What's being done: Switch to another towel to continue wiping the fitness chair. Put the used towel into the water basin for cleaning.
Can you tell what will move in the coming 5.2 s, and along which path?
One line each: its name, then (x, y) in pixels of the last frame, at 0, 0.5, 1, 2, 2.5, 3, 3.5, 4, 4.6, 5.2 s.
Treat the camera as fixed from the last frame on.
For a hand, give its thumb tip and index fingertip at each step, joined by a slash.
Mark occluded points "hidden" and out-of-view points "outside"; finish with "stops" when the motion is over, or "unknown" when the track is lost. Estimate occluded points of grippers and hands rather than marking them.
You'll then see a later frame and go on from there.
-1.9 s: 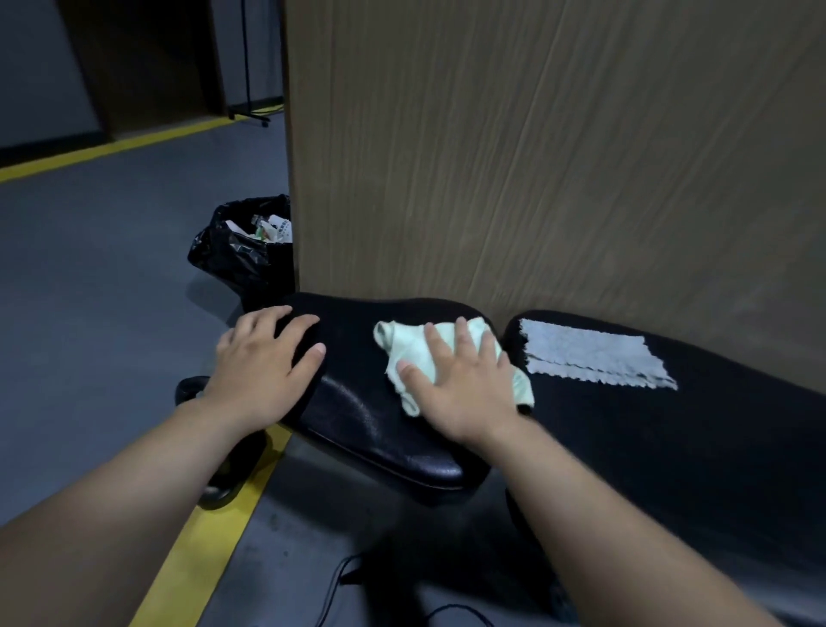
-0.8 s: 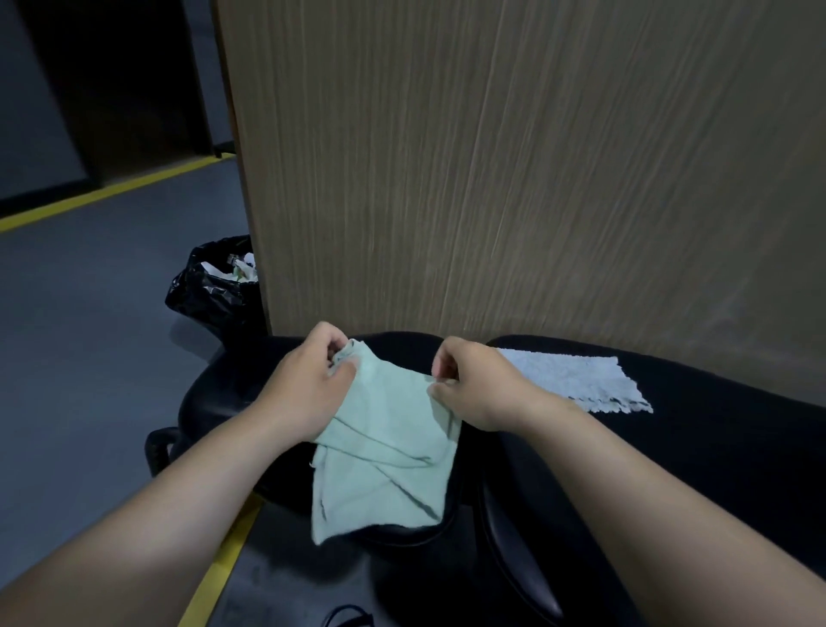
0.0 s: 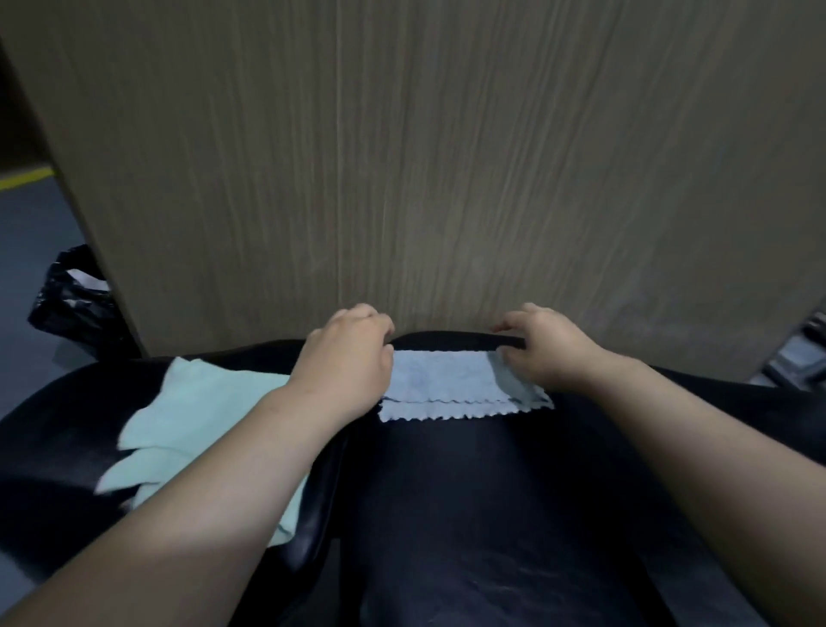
grey towel with zigzag edges: (458, 384) (460, 385) (525, 384) hidden outside outside outside outside outside outside
left hand: (386, 335)/(390, 326) (408, 348)/(410, 349) (449, 345)/(452, 348) outside outside outside outside outside outside outside
right hand: (498, 347)/(492, 327) (497, 351)/(502, 354) (583, 359)/(574, 350) unknown

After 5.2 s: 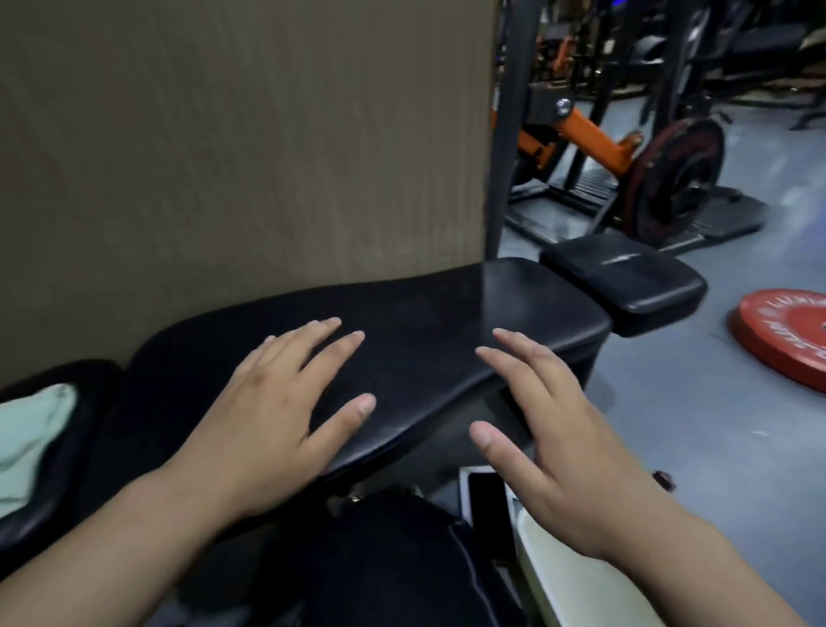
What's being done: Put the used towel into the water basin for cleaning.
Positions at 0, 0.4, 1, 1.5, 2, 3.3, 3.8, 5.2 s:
light green towel: (23, 446) (23, 446) (23, 446) (23, 446) outside (247, 365) (496, 436) outside
left hand: (369, 395)/(363, 331) (70, 390)/(93, 331) outside outside outside (218, 376)/(209, 310) (480, 479)/(468, 374) outside/(530, 559)
right hand: (482, 428)/(478, 342) (191, 419)/(231, 319) outside outside (5, 412)/(31, 392) (265, 369)/(255, 271) (513, 467)/(518, 328) (571, 611)/(551, 537)

